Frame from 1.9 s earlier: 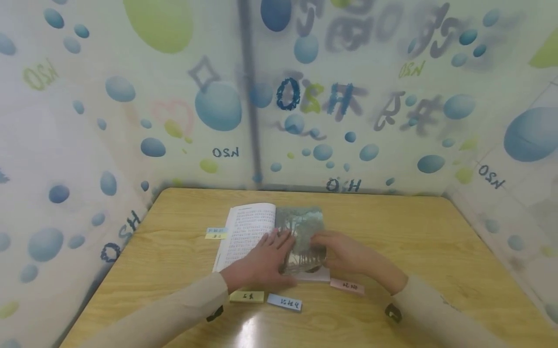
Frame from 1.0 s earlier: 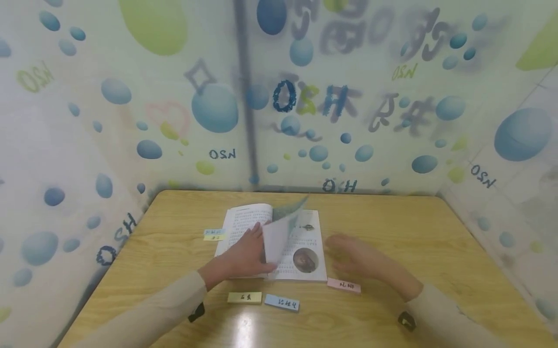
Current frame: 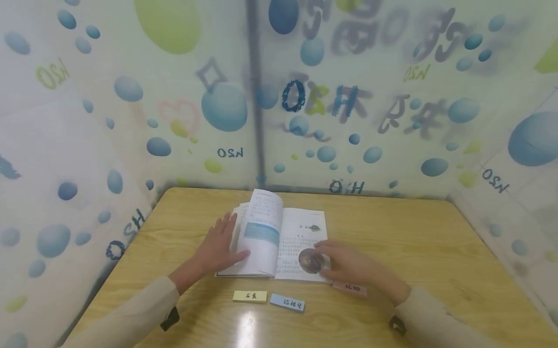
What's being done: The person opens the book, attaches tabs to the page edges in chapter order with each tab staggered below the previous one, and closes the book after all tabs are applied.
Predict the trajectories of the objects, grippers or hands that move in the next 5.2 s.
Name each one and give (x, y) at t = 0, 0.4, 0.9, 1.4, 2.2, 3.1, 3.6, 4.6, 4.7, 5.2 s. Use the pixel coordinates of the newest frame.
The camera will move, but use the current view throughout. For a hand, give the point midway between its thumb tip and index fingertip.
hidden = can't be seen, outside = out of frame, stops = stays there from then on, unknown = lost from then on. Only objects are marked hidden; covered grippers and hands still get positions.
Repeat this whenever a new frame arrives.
left hand: (237, 232) (257, 234) (274, 241) (278, 236) (282, 224) (279, 230) (278, 236) (277, 248) stops
right hand: (312, 264) (304, 270) (303, 272) (305, 272) stops

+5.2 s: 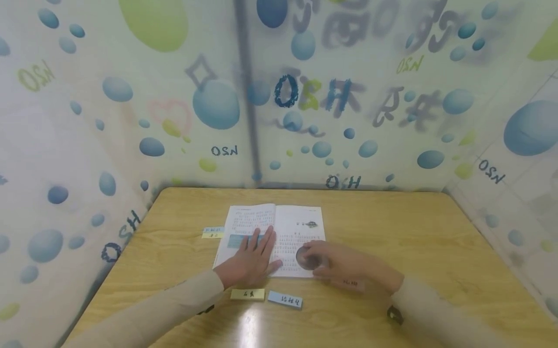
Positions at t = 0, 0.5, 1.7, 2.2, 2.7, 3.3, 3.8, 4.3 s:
pink sticky tab pad: (349, 284) (349, 284) (346, 279) (345, 273) (345, 268) (334, 259) (323, 253) (322, 252)
left hand: (273, 248) (273, 247) (273, 247) (273, 247) (273, 247) (288, 237) (308, 248) (313, 257)
right hand: (303, 266) (324, 262) (349, 285) (347, 279) (340, 273) (329, 265) (318, 258) (315, 256)

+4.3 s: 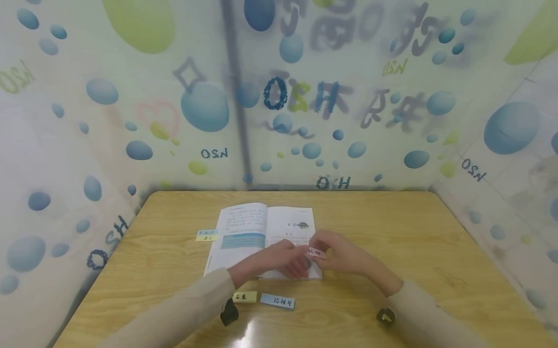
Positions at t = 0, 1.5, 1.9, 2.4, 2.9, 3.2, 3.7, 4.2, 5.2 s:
pink sticky tab pad: (313, 252) (302, 250) (301, 252) (298, 251) (295, 251) stops
left hand: (305, 258) (298, 259) (298, 261) (298, 264) (296, 264) (295, 264) (297, 260) (302, 259) (295, 260)
right hand: (307, 257) (301, 254) (303, 256) (301, 248) (297, 248) (296, 247) stops

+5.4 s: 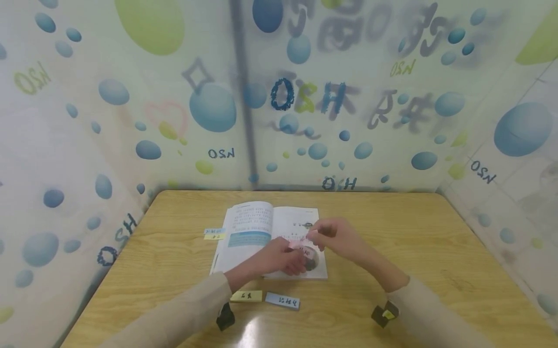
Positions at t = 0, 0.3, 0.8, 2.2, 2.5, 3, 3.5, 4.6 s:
pink sticky tab pad: (300, 247) (297, 251) (301, 258) (333, 284) (334, 290) (331, 293) stops
single pink sticky tab: (308, 238) (320, 223) (330, 231) (327, 233) (328, 233) (328, 233) (331, 231) (331, 222)
left hand: (301, 259) (297, 262) (300, 269) (332, 295) (332, 302) (319, 291) (306, 267) (282, 254)
right hand: (304, 237) (321, 225) (331, 232) (329, 234) (329, 235) (328, 234) (332, 232) (331, 223)

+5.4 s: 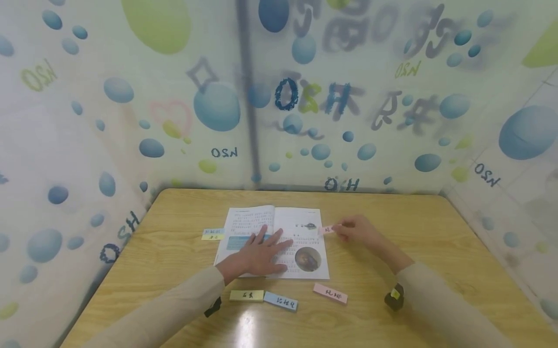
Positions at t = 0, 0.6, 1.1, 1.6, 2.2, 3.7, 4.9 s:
single pink sticky tab: (329, 229) (332, 242) stops
right hand: (330, 231) (332, 242) (333, 243) stops

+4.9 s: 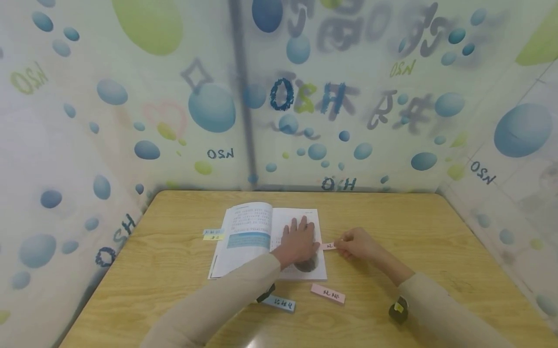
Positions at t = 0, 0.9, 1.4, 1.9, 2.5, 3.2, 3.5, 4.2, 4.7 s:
left hand: (311, 233) (309, 239) (289, 250) (272, 254) (268, 255) (263, 257) (251, 263) (245, 261) (247, 260)
right hand: (332, 247) (333, 246) (338, 233) (328, 227) (307, 231) (299, 268) stops

